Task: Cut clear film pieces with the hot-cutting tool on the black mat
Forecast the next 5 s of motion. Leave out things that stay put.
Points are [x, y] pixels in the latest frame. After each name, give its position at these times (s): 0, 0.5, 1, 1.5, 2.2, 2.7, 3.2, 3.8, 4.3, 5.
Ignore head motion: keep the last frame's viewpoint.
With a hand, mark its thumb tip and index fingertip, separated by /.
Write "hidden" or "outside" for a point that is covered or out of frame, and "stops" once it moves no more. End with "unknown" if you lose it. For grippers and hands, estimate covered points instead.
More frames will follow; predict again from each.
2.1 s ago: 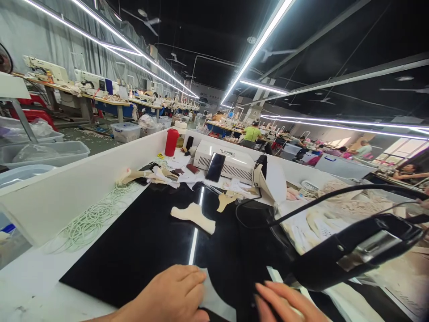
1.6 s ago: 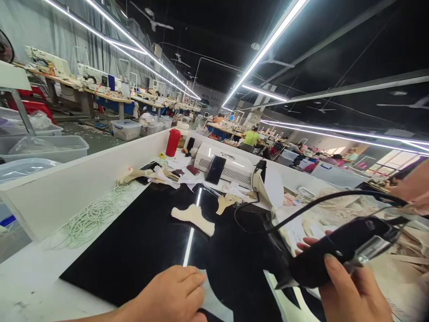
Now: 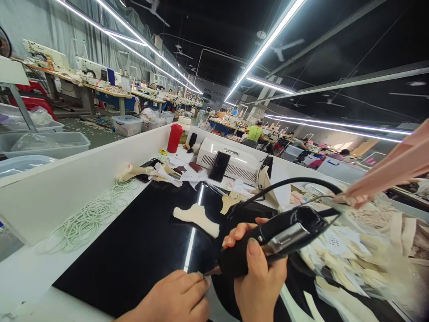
black hot-cutting tool: [269, 242] [263, 238] [325, 272] [369, 310] outside outside hidden [270, 298] [243, 283] [228, 272]
clear film piece: [206, 286] [204, 287] [210, 300] [210, 302] [212, 303] [211, 300] [204, 303] [189, 299] [187, 303] [184, 302]
left hand: [209, 305]/[204, 304] [209, 309]/[209, 302] outside/[213, 305] outside/[213, 308] outside/[211, 310] [208, 315]/[213, 306] [196, 297]/[210, 286] [166, 309]/[168, 301] [164, 303]/[170, 297] [161, 302]/[170, 292]
right hand: [250, 232]/[259, 225] [245, 229]/[252, 222] [296, 257]/[299, 245] [322, 290]/[322, 268] [327, 296]/[323, 273] unknown

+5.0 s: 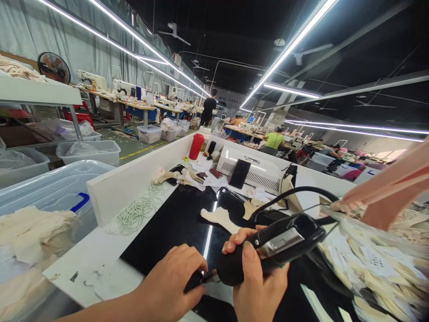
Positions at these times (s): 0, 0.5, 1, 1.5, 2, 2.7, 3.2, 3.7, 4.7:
black hot-cutting tool: [269, 248] [271, 254] [322, 263] [306, 256] [298, 253] [298, 270] [316, 264] [325, 264] [308, 265]
clear film piece: [216, 292] [210, 290] [227, 298] [229, 295] [228, 297] [221, 301] [225, 293] [222, 274] [223, 279]
left hand: [195, 288]/[203, 281] [189, 272]/[202, 276] [197, 285]/[213, 299] outside/[236, 282] outside/[235, 284] outside/[237, 283] outside/[224, 295] [208, 245]/[217, 249] outside/[237, 282]
right hand: [245, 237]/[257, 233] [246, 245]/[258, 240] [293, 245]/[308, 243] [281, 242]/[293, 239] [270, 240]/[284, 237] [273, 260]/[279, 247] [284, 252]/[294, 244] [294, 248]/[309, 245] [280, 250]/[293, 245]

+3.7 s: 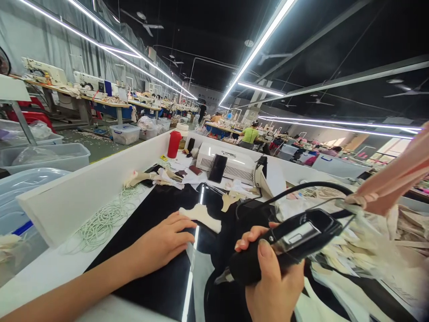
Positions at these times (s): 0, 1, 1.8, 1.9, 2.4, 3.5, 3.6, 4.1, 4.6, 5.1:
black hot-cutting tool: [283, 244] [271, 248] [284, 266] [284, 267] [302, 255] [288, 249] [288, 254] [277, 257] [271, 263] [311, 262]
clear film piece: [200, 272] [201, 276] [201, 282] [200, 282] [212, 272] [212, 280] [212, 282] [209, 282] [208, 286] [215, 291]
left hand: [186, 245]/[195, 247] outside/[216, 276] outside/[218, 276] outside/[217, 277] [197, 274]/[202, 281] [197, 306]/[211, 298] [195, 311]/[211, 299] [197, 318]/[213, 301] outside/[209, 305] outside/[230, 306]
right hand: [258, 235]/[272, 229] [247, 239]/[259, 231] [255, 261]/[262, 247] [251, 258]/[261, 247] [272, 246]/[289, 241] [262, 240]/[276, 236] [261, 243]/[275, 236] [252, 247]/[264, 242] [249, 254]/[258, 245] [282, 249]/[297, 246]

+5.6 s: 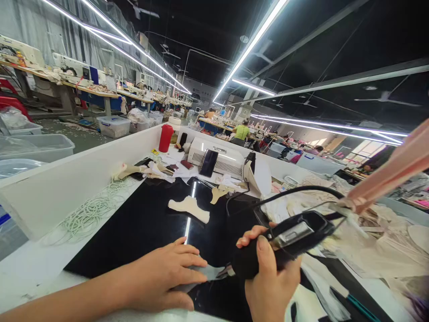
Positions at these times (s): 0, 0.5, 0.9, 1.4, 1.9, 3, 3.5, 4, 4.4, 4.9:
black hot-cutting tool: [282, 242] [286, 244] [279, 234] [289, 228] [300, 221] stops
clear film piece: [201, 274] [202, 274] [197, 270] [196, 268] [184, 249] [189, 207] [194, 209] [189, 205] stops
left hand: [192, 315]/[212, 286] [190, 314]/[212, 287] [190, 273]/[203, 252] [191, 264]/[197, 262] [181, 247]/[182, 244] [189, 205]/[189, 197] [191, 213]/[192, 218] [247, 297]/[248, 305] [253, 301]/[257, 311] [254, 306]/[255, 312]
right hand: [260, 232]/[273, 230] [266, 232]/[279, 232] [269, 228]/[269, 227] unknown

